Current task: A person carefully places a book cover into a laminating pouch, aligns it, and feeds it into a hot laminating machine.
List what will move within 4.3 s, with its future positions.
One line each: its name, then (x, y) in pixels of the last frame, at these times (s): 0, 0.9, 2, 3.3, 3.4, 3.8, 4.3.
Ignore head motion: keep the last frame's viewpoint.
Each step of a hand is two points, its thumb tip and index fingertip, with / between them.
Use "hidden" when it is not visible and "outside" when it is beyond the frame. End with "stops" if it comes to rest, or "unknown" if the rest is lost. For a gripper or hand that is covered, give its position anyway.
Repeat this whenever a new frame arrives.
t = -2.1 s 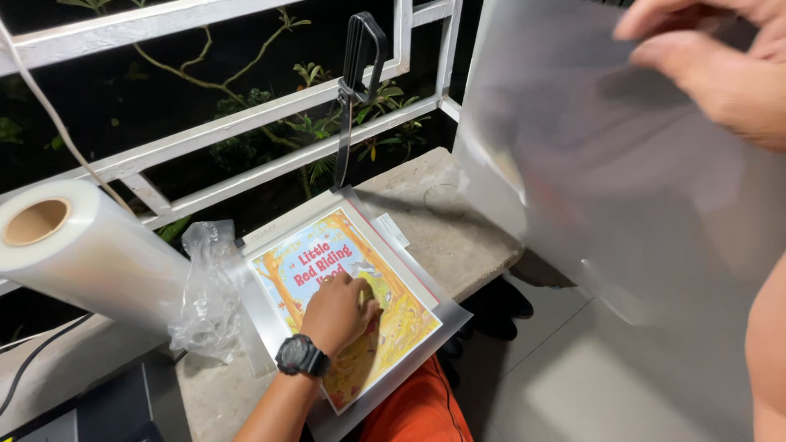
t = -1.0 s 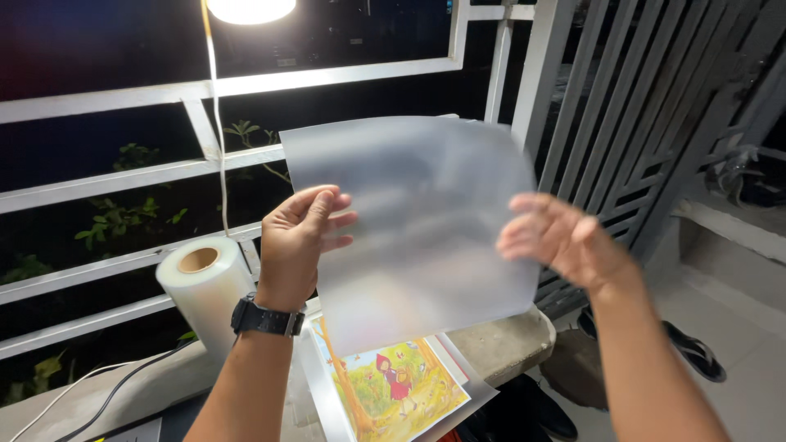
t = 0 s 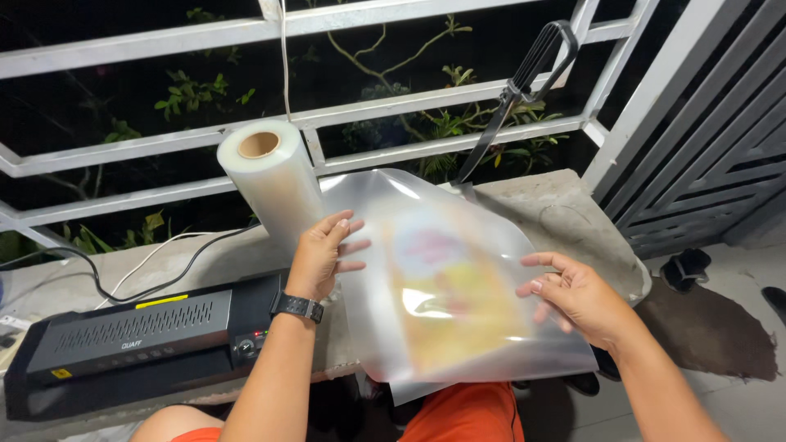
translucent laminating film sheet: (448, 282) (455, 298) (460, 292) (467, 318) (468, 319) (463, 317) (456, 316)
Little Red Riding Hood book cover: (452, 285) (452, 285) (452, 285) (461, 300) (461, 301) (459, 301) (453, 301)
translucent laminating film sheet: (454, 297) (454, 297) (455, 288) (465, 308) (465, 309) (463, 307) (457, 307)
left hand: (346, 222)/(349, 214) (361, 252)/(351, 242) (368, 255)/(352, 243) (367, 243)/(364, 248) (366, 243)/(364, 249) (366, 244)/(363, 248) (360, 241)/(352, 239)
right hand: (533, 287)/(526, 265) (518, 291)/(515, 278) (527, 284)/(527, 275) (537, 312)/(537, 306) (538, 311)/(537, 306) (536, 307)/(535, 302) (532, 304)/(532, 299)

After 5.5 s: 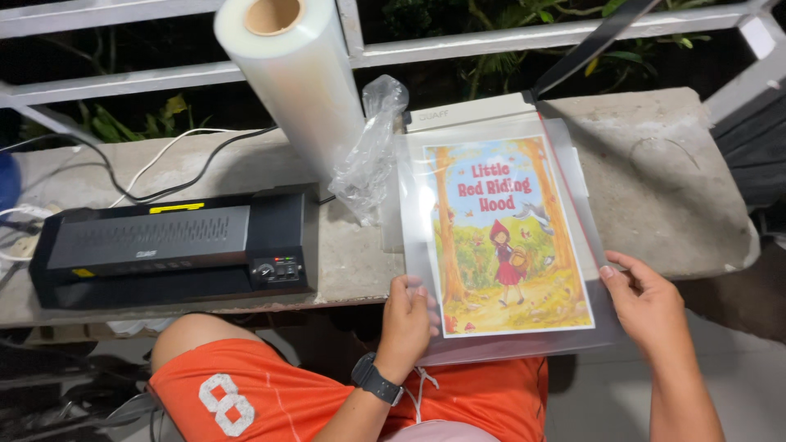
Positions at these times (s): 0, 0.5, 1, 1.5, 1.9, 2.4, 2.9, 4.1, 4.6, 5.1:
left hand: (420, 290)/(422, 283) (416, 288)/(418, 283) (417, 289)/(417, 284) (419, 292)/(420, 285) (442, 301)/(425, 288) (443, 303)/(425, 289) (440, 304)/(423, 289) (440, 308)/(399, 260) stops
right hand: (608, 272)/(607, 258) (622, 324)/(616, 301) (616, 325)/(617, 317) (609, 323)/(619, 299) (610, 328)/(621, 304) (615, 326)/(637, 304) (643, 305)/(625, 274) (584, 243)/(578, 233) (586, 249)/(577, 236) (587, 249)/(577, 239)

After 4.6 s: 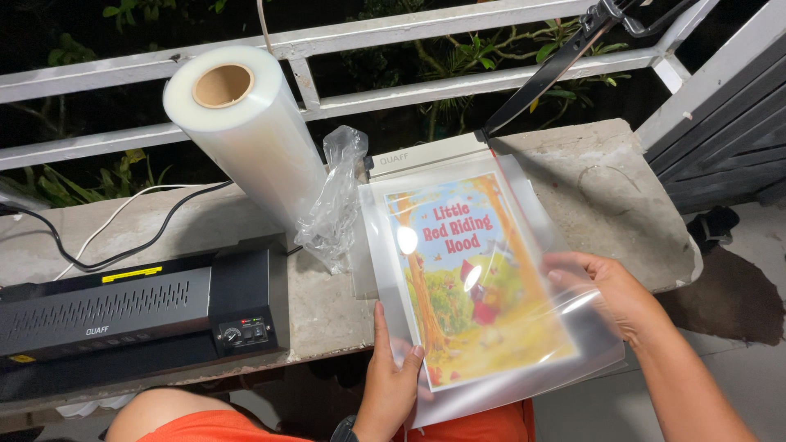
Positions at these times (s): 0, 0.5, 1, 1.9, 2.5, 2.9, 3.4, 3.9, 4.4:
translucent laminating film sheet: (485, 281) (485, 282) (483, 282) (476, 283) (485, 288) (485, 315) (492, 323) (490, 327) (493, 321)
Little Red Riding Hood book cover: (476, 277) (478, 278) (476, 277) (475, 278) (485, 282) (487, 309) (489, 316) (487, 319) (491, 314)
translucent laminating film sheet: (485, 285) (485, 285) (483, 284) (476, 285) (485, 288) (485, 315) (492, 323) (490, 327) (493, 321)
left hand: (419, 353)/(373, 305) (419, 350)/(374, 304) (420, 350)/(373, 304) (420, 349)/(373, 303) (420, 353)/(398, 322) (412, 343)/(420, 337) (415, 348)/(415, 348) (416, 350)/(416, 351) (409, 329)/(406, 337)
right hand: (551, 276)/(543, 264) (552, 277)/(542, 267) (557, 274)/(547, 266) (570, 314)/(562, 315) (566, 332)/(556, 318) (574, 366)/(570, 357) (569, 349)/(555, 340) (565, 349)/(562, 351) (568, 350)/(565, 348)

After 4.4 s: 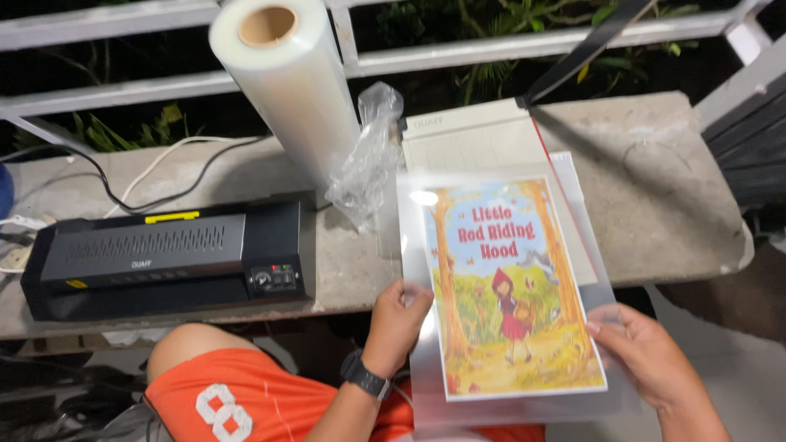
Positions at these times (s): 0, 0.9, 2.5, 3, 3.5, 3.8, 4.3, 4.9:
left hand: (428, 293)/(424, 300) (441, 344)/(429, 341) unknown
right hand: (589, 327)/(586, 326) (606, 242)/(613, 226) (564, 169)/(574, 151) (560, 172)/(574, 150) (577, 161)/(575, 155) (598, 157)/(577, 153) (574, 179)/(565, 166) (598, 292)/(588, 285)

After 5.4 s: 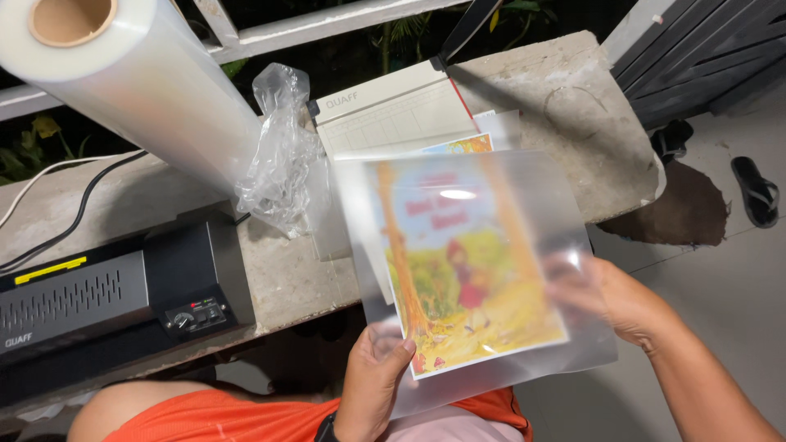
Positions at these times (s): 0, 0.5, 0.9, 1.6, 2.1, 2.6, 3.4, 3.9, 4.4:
left hand: (413, 342)/(404, 335) (396, 329)/(403, 337) (396, 329)/(404, 339) (389, 328)/(402, 336) stops
right hand: (545, 291)/(539, 275) (540, 297)/(534, 298) (543, 297)/(540, 296) (540, 304)/(528, 294) (541, 305)/(529, 295) (539, 306)/(523, 293) (539, 305)/(522, 293) (598, 266)/(556, 298) (562, 315)/(563, 317)

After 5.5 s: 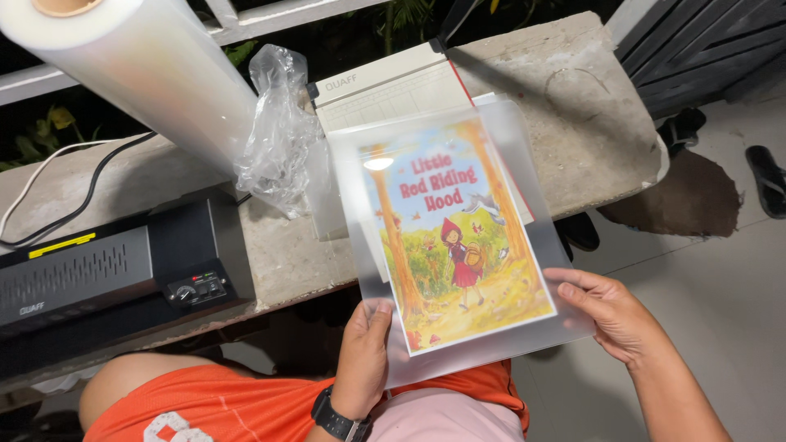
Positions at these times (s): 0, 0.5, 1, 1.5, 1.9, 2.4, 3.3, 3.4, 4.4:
right hand: (560, 290)/(543, 276) (563, 291)/(547, 277) (565, 296)/(547, 291) (559, 303)/(546, 292) (552, 306)/(549, 289) (552, 305)/(553, 295) (563, 319)/(573, 323) (563, 319)/(574, 323) (560, 314)/(573, 322)

